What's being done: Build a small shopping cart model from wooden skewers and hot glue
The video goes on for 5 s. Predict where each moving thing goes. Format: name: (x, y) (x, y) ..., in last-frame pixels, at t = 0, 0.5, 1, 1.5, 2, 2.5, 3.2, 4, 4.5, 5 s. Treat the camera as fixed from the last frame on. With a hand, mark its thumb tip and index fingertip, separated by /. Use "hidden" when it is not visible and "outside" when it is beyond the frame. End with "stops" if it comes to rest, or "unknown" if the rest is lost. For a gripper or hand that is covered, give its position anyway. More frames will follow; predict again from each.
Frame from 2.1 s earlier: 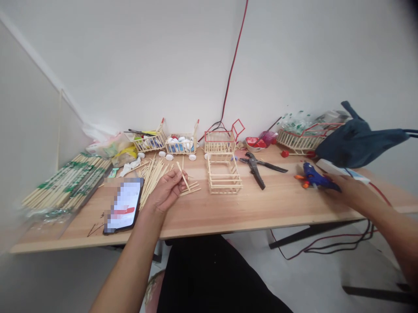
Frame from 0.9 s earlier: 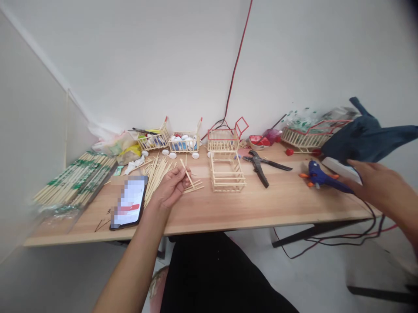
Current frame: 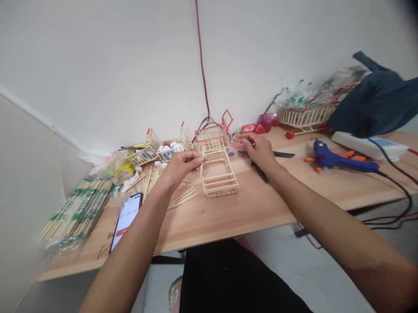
short wooden skewer piece: (202, 163) (210, 160) (215, 160) (216, 163) (218, 164) (219, 167) (220, 168) (219, 170) stops
left hand: (208, 159)/(206, 162) (215, 158)/(214, 162) (217, 161)/(216, 165) (219, 164)/(218, 167) (219, 166)/(218, 169) (220, 167)/(220, 170) (221, 168)/(219, 171) (219, 169)/(218, 174) (216, 155)/(215, 161) unknown
right hand: (243, 140)/(238, 139) (243, 141)/(237, 139) (242, 141)/(236, 140) (241, 142)/(236, 140) (242, 141)/(236, 140) (242, 142)/(237, 140) (242, 142)/(237, 141) (242, 142)/(237, 142) (242, 142)/(237, 141) (234, 151)/(229, 152)

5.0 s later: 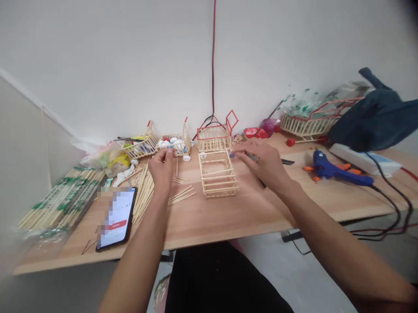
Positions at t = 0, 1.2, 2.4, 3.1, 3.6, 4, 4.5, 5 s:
right hand: (238, 153)/(232, 153) (215, 171)/(217, 174) (242, 170)/(231, 165) (217, 183)/(213, 167) (211, 201)/(209, 177) (208, 204)/(205, 178) (213, 201)/(211, 174) (210, 203)/(208, 176)

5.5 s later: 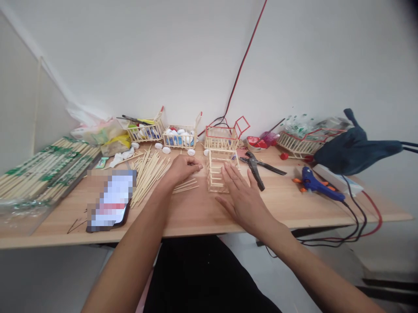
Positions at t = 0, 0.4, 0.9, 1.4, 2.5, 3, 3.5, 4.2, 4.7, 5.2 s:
blue hot glue gun: (317, 183) (317, 183) (317, 183) (316, 182) (345, 168) (265, 176) (229, 184) (225, 182) stops
short wooden skewer piece: (186, 184) (186, 184) (186, 184) (188, 183) (184, 175) (185, 180) (186, 184) (185, 186) stops
left hand: (203, 167)/(200, 170) (201, 166)/(200, 169) (188, 170)/(190, 172) (181, 181)/(181, 186) (186, 174)/(186, 173) (190, 176)/(190, 180) (192, 180)/(189, 186) (192, 181)/(189, 188) stops
right hand: (217, 194)/(220, 170) (227, 194)/(224, 173) (245, 206)/(235, 201) (315, 189)/(318, 183) (326, 176)/(329, 182) (252, 188)/(247, 188) (227, 190)/(221, 199) (223, 189)/(224, 205) (224, 191)/(229, 208) (223, 192)/(230, 209)

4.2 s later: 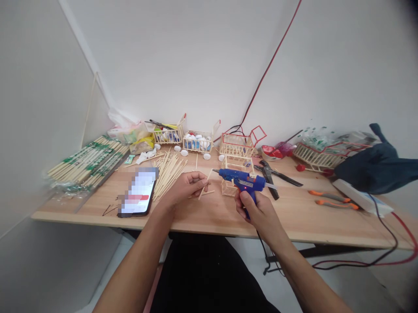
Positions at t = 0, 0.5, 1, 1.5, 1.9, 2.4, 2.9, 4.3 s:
blue hot glue gun: (244, 183) (245, 184) (244, 184) (245, 183) (245, 185) (244, 185) (247, 185) (232, 204)
left hand: (211, 181)/(207, 187) (212, 181)/(207, 188) (212, 181)/(208, 189) (213, 182)/(208, 190) (212, 182)/(208, 189) (212, 181)/(208, 189) (211, 182)/(208, 191) (203, 177)/(202, 181)
right hand: (240, 190)/(239, 206) (241, 192)/(244, 210) (240, 193)/(246, 211) (241, 193)/(247, 211) (240, 193)/(247, 212) (240, 194)/(241, 209) (243, 193)/(242, 209) (229, 213)/(239, 236)

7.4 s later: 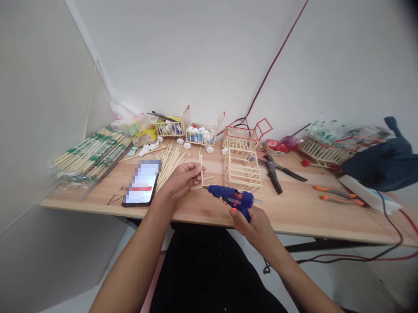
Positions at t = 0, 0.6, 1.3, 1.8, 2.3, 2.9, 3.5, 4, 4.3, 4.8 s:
blue hot glue gun: (236, 196) (237, 197) (280, 176) (309, 153) (309, 153) (307, 153) stops
short wooden skewer piece: (202, 171) (202, 171) (203, 169) (235, 147) (263, 154) (264, 156) stops
left hand: (205, 169)/(204, 172) (205, 169)/(204, 172) (205, 168)/(203, 171) (231, 147)/(225, 151) (250, 158)/(246, 163) (249, 159)/(247, 164) (248, 160)/(247, 165) (249, 159)/(244, 165) (248, 160)/(244, 165) (236, 143)/(239, 144)

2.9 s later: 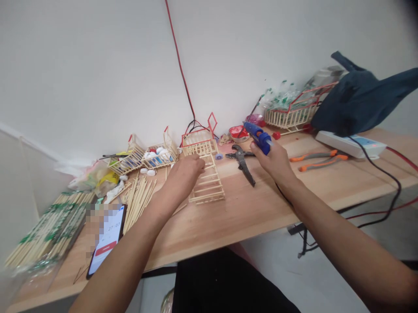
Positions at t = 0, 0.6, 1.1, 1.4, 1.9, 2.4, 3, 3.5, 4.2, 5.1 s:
short wooden skewer piece: (205, 168) (206, 170) (207, 170) (207, 170) (199, 174) stops
left hand: (203, 170)/(202, 177) (202, 171)/(202, 178) (202, 170)/(201, 177) (203, 171)/(201, 178) (177, 163)/(180, 163) (192, 177)/(193, 178) (193, 173)/(194, 176) (194, 173)/(194, 177) (177, 179)/(182, 178) (223, 199)/(207, 172)

